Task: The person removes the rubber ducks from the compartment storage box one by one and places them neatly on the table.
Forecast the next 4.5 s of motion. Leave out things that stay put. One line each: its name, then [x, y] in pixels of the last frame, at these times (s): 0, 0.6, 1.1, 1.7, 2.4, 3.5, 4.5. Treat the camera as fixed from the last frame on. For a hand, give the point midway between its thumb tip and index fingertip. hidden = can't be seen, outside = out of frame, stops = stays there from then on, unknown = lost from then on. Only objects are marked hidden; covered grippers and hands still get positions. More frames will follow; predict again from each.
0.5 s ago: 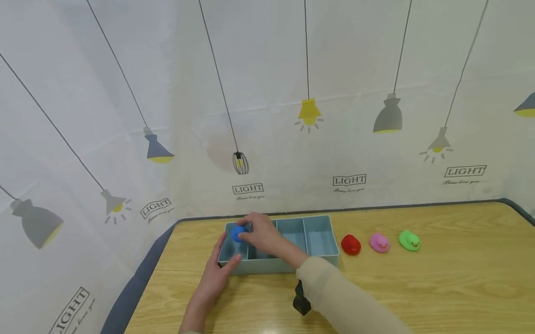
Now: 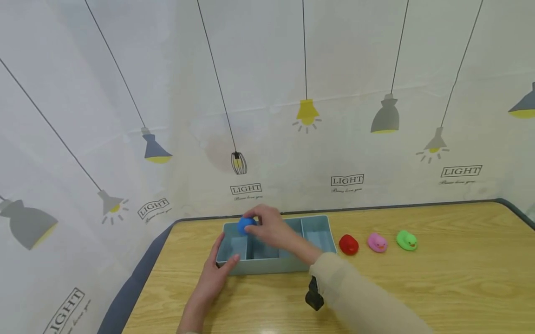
blue rubber duck: [247, 225] [279, 222] [308, 222] [348, 216] [409, 211] [440, 231] [436, 237]
right hand: [246, 220] [276, 218] [305, 218] [343, 213] [403, 206] [433, 223] [430, 231]

